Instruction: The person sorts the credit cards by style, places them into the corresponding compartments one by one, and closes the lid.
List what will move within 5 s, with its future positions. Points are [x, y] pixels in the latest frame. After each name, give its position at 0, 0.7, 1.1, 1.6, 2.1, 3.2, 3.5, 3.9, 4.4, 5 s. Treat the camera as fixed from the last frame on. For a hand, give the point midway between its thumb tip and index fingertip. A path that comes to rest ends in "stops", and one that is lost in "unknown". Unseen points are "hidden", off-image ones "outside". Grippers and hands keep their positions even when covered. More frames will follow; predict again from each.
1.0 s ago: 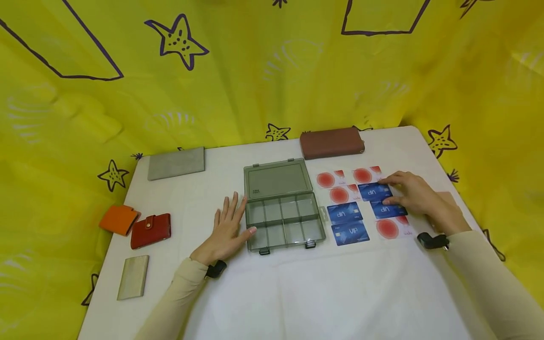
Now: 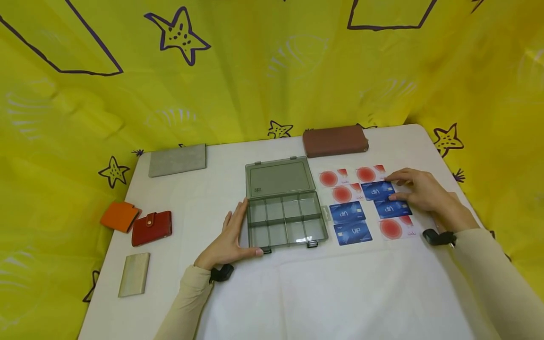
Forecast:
blue VIP card: [377, 190] [377, 190] [377, 190] [378, 190] [387, 180] [286, 215] [274, 228] [268, 233] [271, 236] [271, 236]
right hand: [391, 190] [389, 194] [393, 180] [393, 185] [391, 175] [297, 219] [284, 232] [277, 238] [292, 222] [357, 203]

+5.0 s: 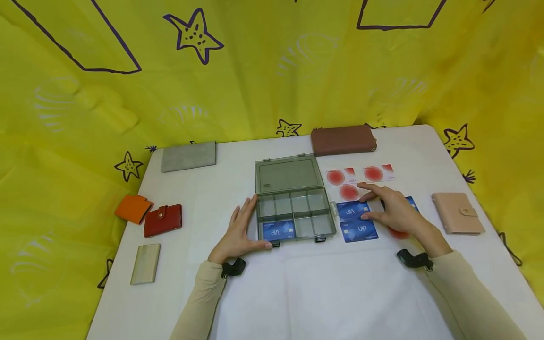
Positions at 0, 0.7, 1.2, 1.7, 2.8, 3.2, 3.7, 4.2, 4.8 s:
blue VIP card: [354, 211] [354, 213] [358, 203] [335, 195] [278, 229] stops
right hand: [364, 201] [362, 209] [368, 199] [348, 196] [289, 233] [292, 227] [350, 221] [363, 237] [366, 236]

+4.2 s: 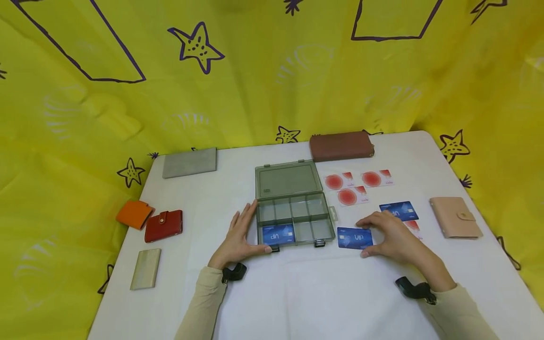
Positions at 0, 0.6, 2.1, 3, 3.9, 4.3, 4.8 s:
blue VIP card: [355, 238] [357, 238] [292, 222] [277, 232] stops
right hand: [362, 241] [364, 240] [301, 225] [284, 235] [385, 199] [408, 204] [406, 208]

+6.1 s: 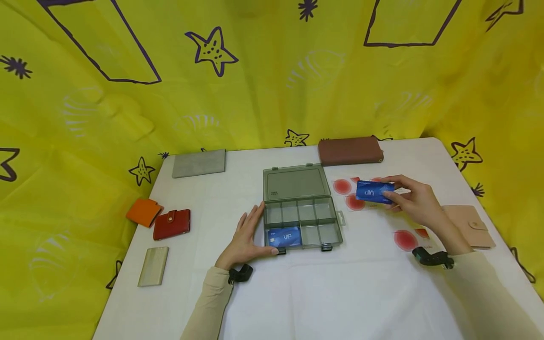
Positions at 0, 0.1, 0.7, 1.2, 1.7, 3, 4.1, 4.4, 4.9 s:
blue VIP card: [375, 192] [367, 191] [312, 213] [288, 232] [284, 236] stops
red and white card: [345, 186] [345, 186] [345, 186] [345, 186] [345, 186] [349, 184] [320, 221] [320, 229] [315, 233]
right hand: [388, 189] [379, 189] [325, 215] [299, 235] [306, 223] [356, 186] [332, 226] [330, 234] [354, 209]

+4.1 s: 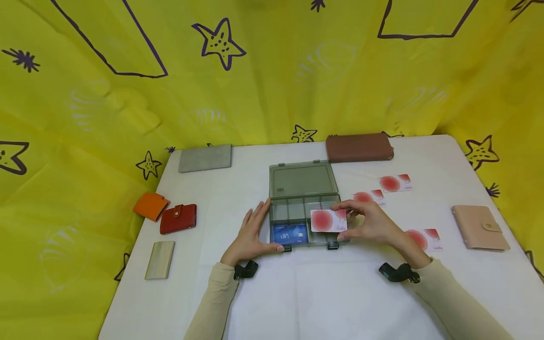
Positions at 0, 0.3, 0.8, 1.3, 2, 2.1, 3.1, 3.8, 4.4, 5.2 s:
red and white card: [328, 221] [328, 229] [324, 234] [324, 234] [324, 234] [324, 234] [324, 234] hidden hidden hidden
red and white card: [369, 197] [369, 197] [369, 197] [369, 197] [371, 201] [372, 202] [336, 229] [323, 233] stops
right hand: [339, 225] [338, 233] [362, 208] [385, 195] [383, 201] [383, 199] [350, 230] [371, 199] [405, 180] [407, 187]

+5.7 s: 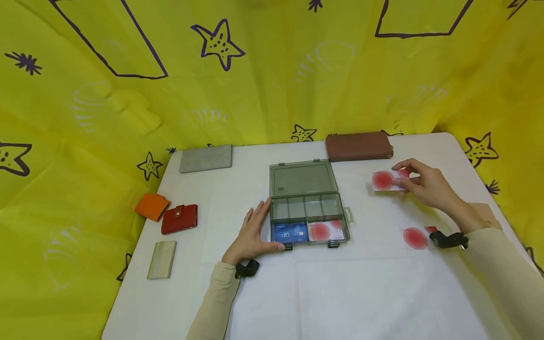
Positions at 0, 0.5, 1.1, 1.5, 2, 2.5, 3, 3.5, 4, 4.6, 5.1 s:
red and white card: [391, 180] [356, 197] [331, 226] [325, 231] [325, 231] [325, 231] [325, 231] [325, 231] [325, 231] hidden hidden
red and white card: [421, 237] [421, 237] [421, 237] [421, 237] [421, 237] [421, 238] [413, 239] [392, 211] [347, 214] [325, 230] [325, 230]
right hand: [399, 178] [367, 200] [343, 230] [349, 226] [416, 223] [426, 234] [420, 240] [401, 209] [359, 215] [339, 224] [346, 196]

